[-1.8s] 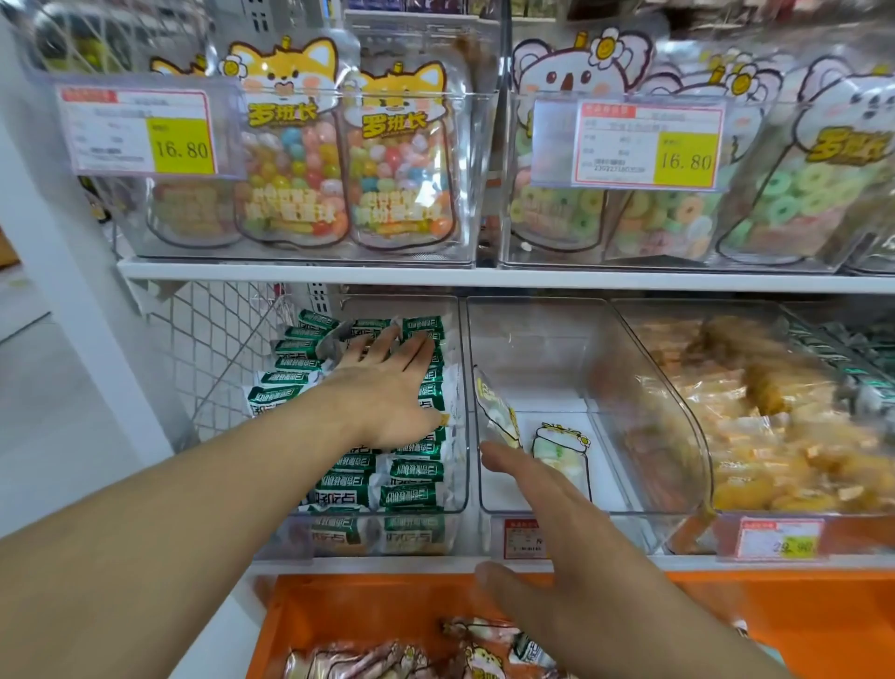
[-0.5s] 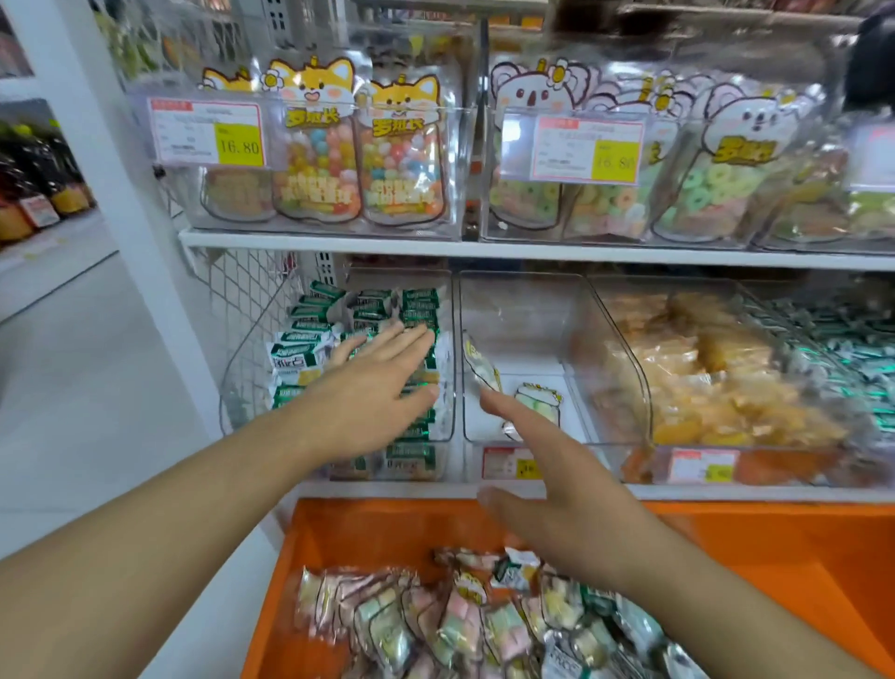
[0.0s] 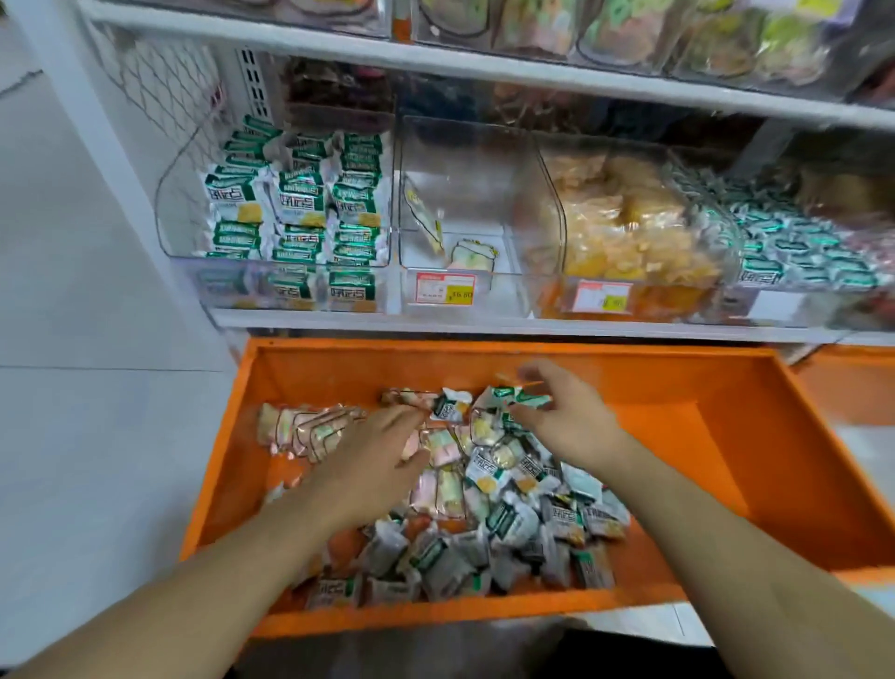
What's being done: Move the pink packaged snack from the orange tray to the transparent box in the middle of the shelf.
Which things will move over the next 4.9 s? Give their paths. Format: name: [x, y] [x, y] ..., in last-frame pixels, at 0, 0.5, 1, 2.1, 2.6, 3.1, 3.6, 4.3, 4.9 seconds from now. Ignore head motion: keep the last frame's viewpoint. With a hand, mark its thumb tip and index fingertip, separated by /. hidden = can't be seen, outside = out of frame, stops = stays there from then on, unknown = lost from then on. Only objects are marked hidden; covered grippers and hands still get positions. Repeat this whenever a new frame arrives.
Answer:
green and white biscuit packet: [450, 406] [450, 406] [456, 406] [388, 357] [421, 359] [425, 427] [417, 434] [359, 360] [338, 288]
green and white biscuit packet: [495, 400] [495, 400] [497, 399] [465, 347] [434, 354] [436, 414] [429, 419] [351, 353] [294, 241]
green and white biscuit packet: hidden hidden hidden hidden hidden [515, 415] [493, 427] [458, 362] [382, 291]
left hand: [431, 447]/[427, 406] [467, 418]/[460, 379] [441, 413]/[450, 399] [391, 348]/[386, 315] [460, 382]/[438, 361] [439, 431]/[406, 410] [430, 444]/[417, 427] [375, 380]/[356, 338] [348, 277]/[366, 289]
right hand: [509, 403]/[516, 370] [506, 430]/[504, 378] [517, 428]/[497, 397] [475, 361]/[477, 303] [453, 372]/[452, 335] [510, 433]/[518, 412] [498, 448]/[510, 429] [465, 363]/[471, 349] [391, 289]/[412, 294]

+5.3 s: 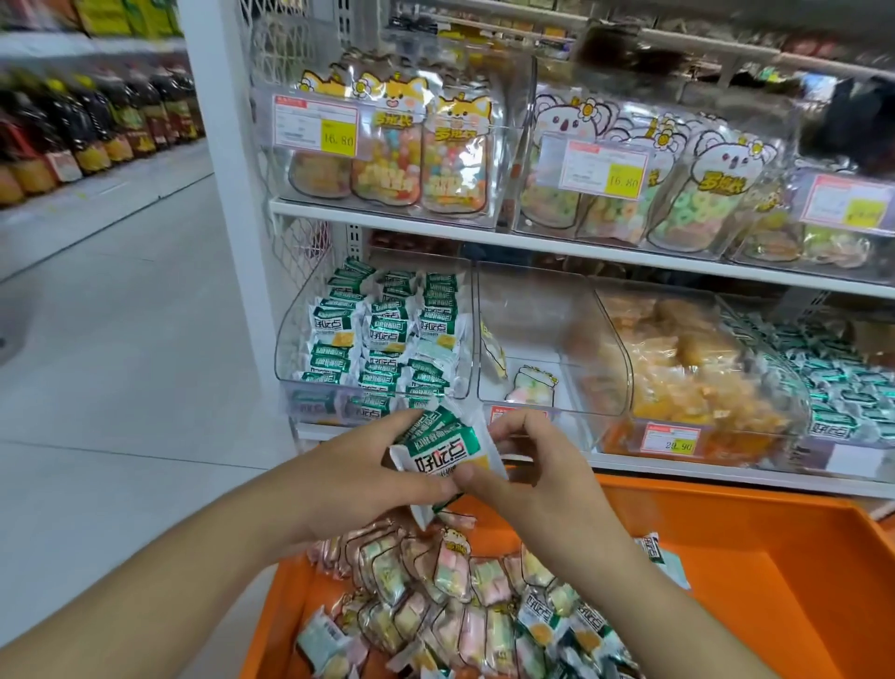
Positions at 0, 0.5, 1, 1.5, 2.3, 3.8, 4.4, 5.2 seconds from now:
green and white biscuit packet: [427, 427] [412, 443] [331, 312] [320, 323] hidden hidden hidden hidden
green and white biscuit packet: [434, 431] [413, 449] [337, 316] [320, 331] hidden hidden hidden hidden
green and white biscuit packet: [447, 454] [416, 476] [344, 337] [333, 356] [310, 358] stops
green and white biscuit packet: [431, 357] [431, 357] [431, 357] [431, 357] [431, 357] [444, 336] [444, 339] [435, 335]
left hand: [465, 477]/[439, 396] [401, 505]/[408, 436] [300, 353]/[289, 309] [310, 381]/[318, 328] [393, 359]/[410, 333] [442, 327]/[439, 315] [447, 332]/[441, 319] [473, 448]/[475, 436]
right hand: [456, 469]/[480, 444] [418, 504]/[426, 410] [339, 349]/[356, 302] [314, 364]/[330, 313] [464, 394]/[460, 336] [480, 408]/[463, 347] [481, 409]/[462, 348] [532, 479]/[520, 420]

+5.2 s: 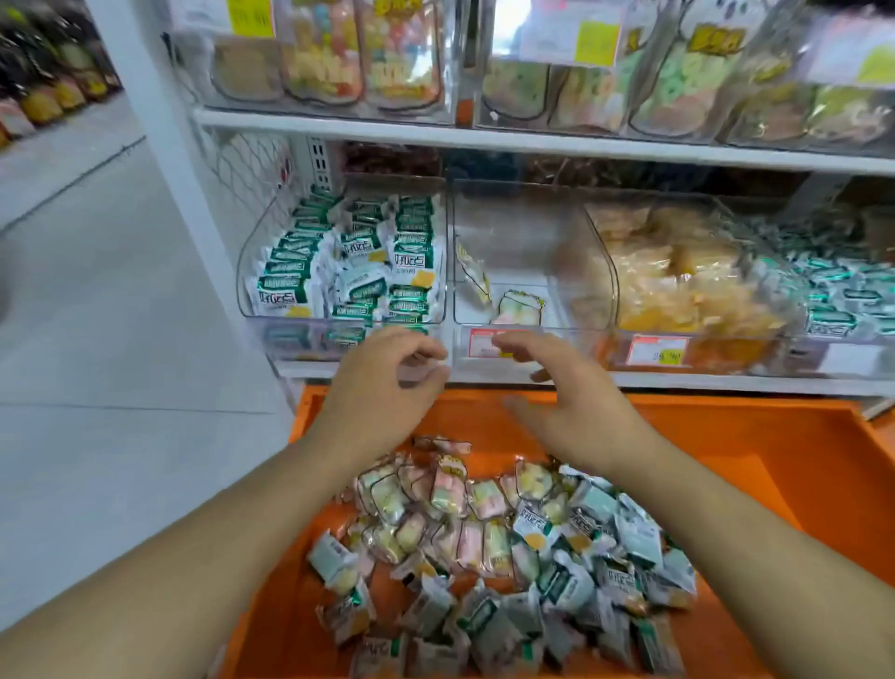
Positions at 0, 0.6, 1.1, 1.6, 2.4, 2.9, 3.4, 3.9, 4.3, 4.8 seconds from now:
green and white biscuit packet: hidden [439, 548] [430, 569] [429, 488] [429, 408] [447, 446] [471, 524] [461, 506] [415, 427] [407, 416]
green and white biscuit packet: [533, 525] [534, 522] [520, 529] [496, 463] [483, 415] [460, 447] [479, 528] [471, 509] [427, 437] [413, 430]
green and white biscuit packet: hidden hidden hidden hidden hidden [588, 529] [581, 515] [564, 524] [528, 420] [456, 389]
left hand: [446, 369]/[448, 357] [461, 574]/[447, 547] [430, 597]/[434, 559] [440, 477]/[438, 458] [456, 371]/[452, 378] [483, 484]/[461, 448] [495, 552]/[469, 504] [488, 529]/[464, 483] [449, 455]/[424, 392] [438, 481]/[419, 380]
right hand: [508, 395]/[495, 338] [535, 554]/[531, 501] [526, 561]/[534, 537] [489, 492]/[492, 452] [493, 433]/[488, 370] [512, 448]/[508, 427] [567, 525]/[583, 508] [578, 543]/[570, 520] [534, 419]/[515, 378] [471, 382]/[448, 353]

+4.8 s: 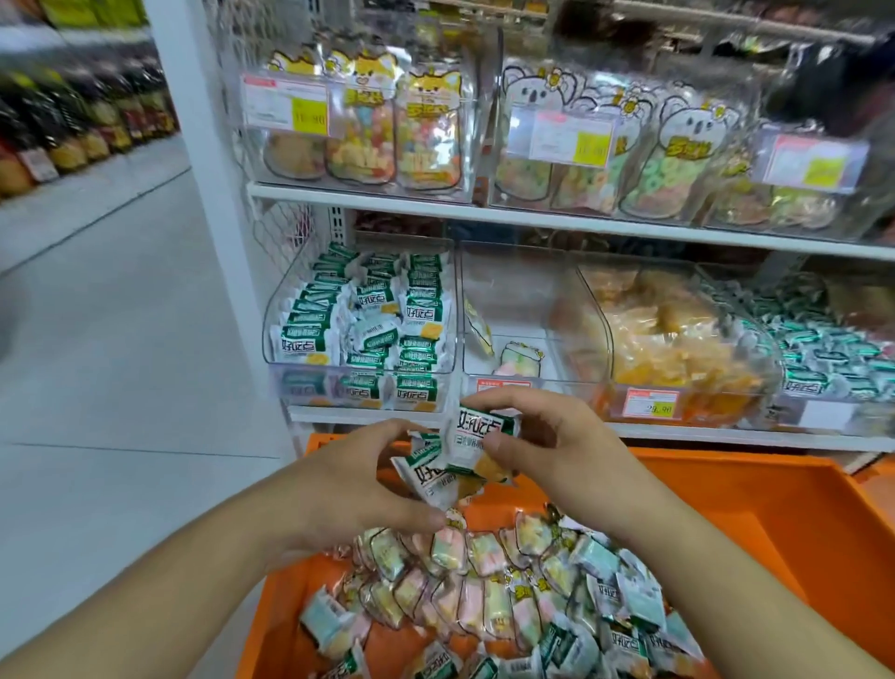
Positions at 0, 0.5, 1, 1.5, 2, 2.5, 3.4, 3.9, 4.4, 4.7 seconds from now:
green and white biscuit packet: [427, 462] [428, 409] [426, 419] [420, 370] [415, 298] [426, 311] stops
green and white biscuit packet: [436, 476] [438, 411] [439, 425] [427, 378] [418, 309] [424, 324] stops
green and white biscuit packet: [480, 438] [474, 413] [459, 429] [435, 396] [422, 328] [423, 347] [419, 351] stops
green and white biscuit packet: [375, 333] [375, 333] [375, 333] [375, 333] hidden hidden hidden [375, 323] [379, 315] [379, 302]
left hand: [458, 525]/[435, 428] [427, 441]/[427, 412] [440, 429]/[446, 422] [439, 423]/[417, 387] [434, 340]/[412, 293] [439, 359]/[424, 297] [430, 361]/[413, 292] [386, 330]/[380, 305] [367, 301]/[379, 292] [357, 299]/[372, 294]
right hand: [487, 432]/[467, 405] [483, 412]/[468, 383] [466, 423]/[447, 388] [443, 425]/[448, 366] [436, 357]/[442, 287] [451, 364]/[456, 300] [452, 366]/[454, 305] [446, 376]/[436, 315] stops

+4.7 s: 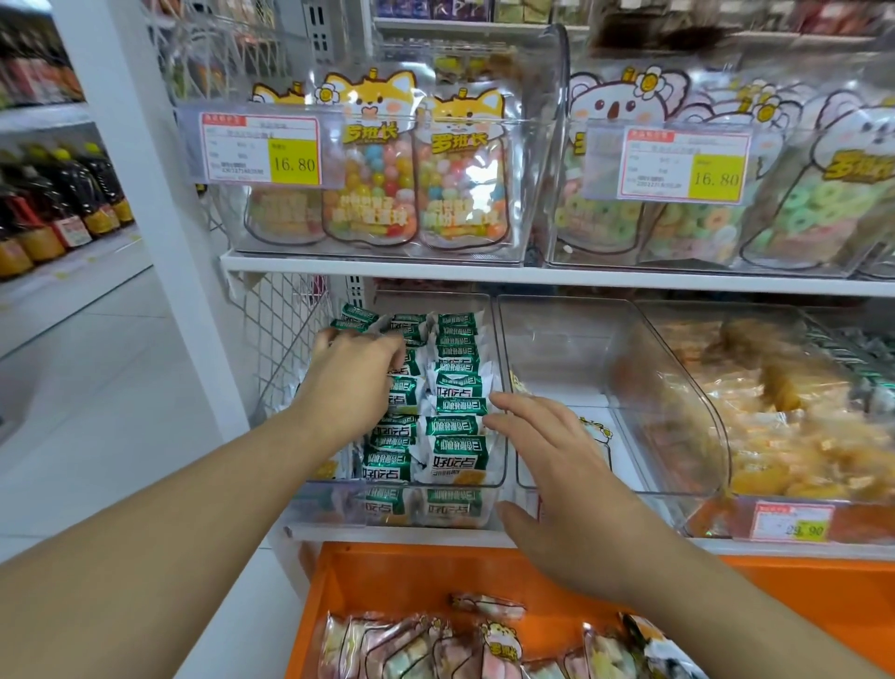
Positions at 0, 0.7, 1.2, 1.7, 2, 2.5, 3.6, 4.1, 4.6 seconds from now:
green and white biscuit packet: hidden hidden hidden hidden hidden hidden outside outside [474, 563]
pair of green and white biscuit packets: hidden hidden hidden hidden hidden hidden outside outside [596, 626]
green and white biscuit packet: [403, 375] [406, 382] [405, 383] [404, 385] [397, 395] stops
left hand: [375, 378]/[394, 371] [397, 388]/[421, 352] [395, 388]/[416, 346] [404, 381]/[415, 335] [454, 468]/[474, 421] outside outside [505, 657]/[483, 635] [494, 583]/[455, 505]
right hand: [495, 497]/[480, 405] [500, 500]/[479, 412] [498, 502]/[477, 414] [505, 502]/[488, 412] [550, 548]/[530, 463] outside outside outside outside/[605, 590]

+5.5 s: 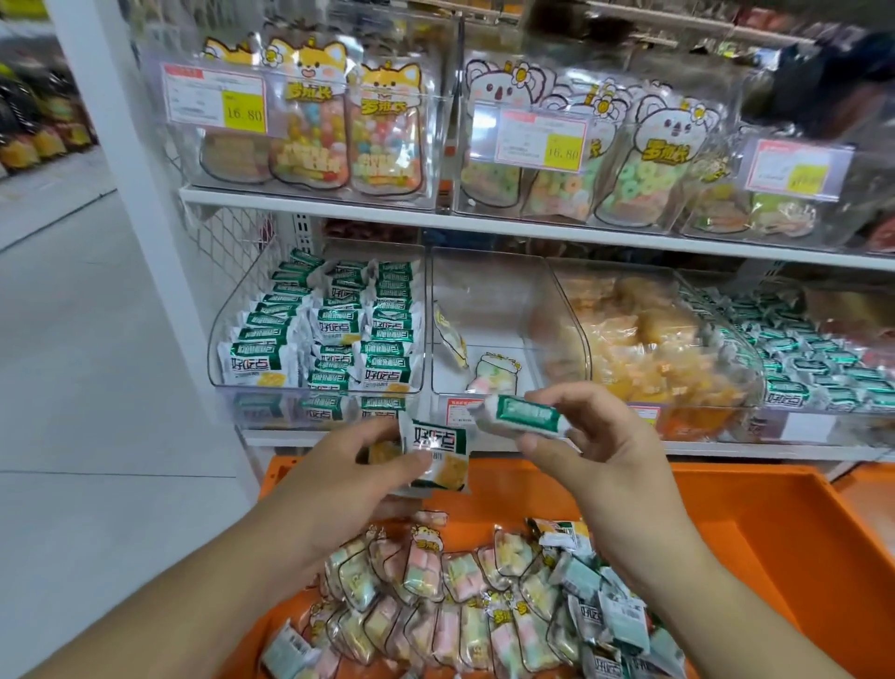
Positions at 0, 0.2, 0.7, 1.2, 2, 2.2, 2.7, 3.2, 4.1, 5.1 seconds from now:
green and white biscuit packet: [396, 451] [399, 448] [392, 438] [407, 458] [419, 429] [414, 433] [373, 423] [279, 307] [327, 315] [323, 326]
pair of green and white biscuit packets: [482, 434] [480, 443] [465, 434] [475, 458] [468, 439] [462, 442] [413, 431] [305, 316] [325, 342] [324, 352]
left hand: [435, 451]/[418, 418] [445, 461]/[445, 434] [432, 450]/[432, 419] [458, 470]/[444, 425] [447, 429]/[425, 374] [435, 438]/[430, 380] [416, 448]/[401, 407] [305, 332]/[310, 303] [286, 361]/[279, 313] [312, 370]/[321, 333]
right hand: [520, 450]/[531, 412] [494, 485]/[497, 444] [489, 448]/[503, 437] [493, 450]/[482, 397] [495, 426]/[484, 456] [486, 425]/[472, 445] [423, 416]/[426, 396] [303, 336]/[322, 286] [325, 358]/[321, 293] [326, 347]/[326, 307]

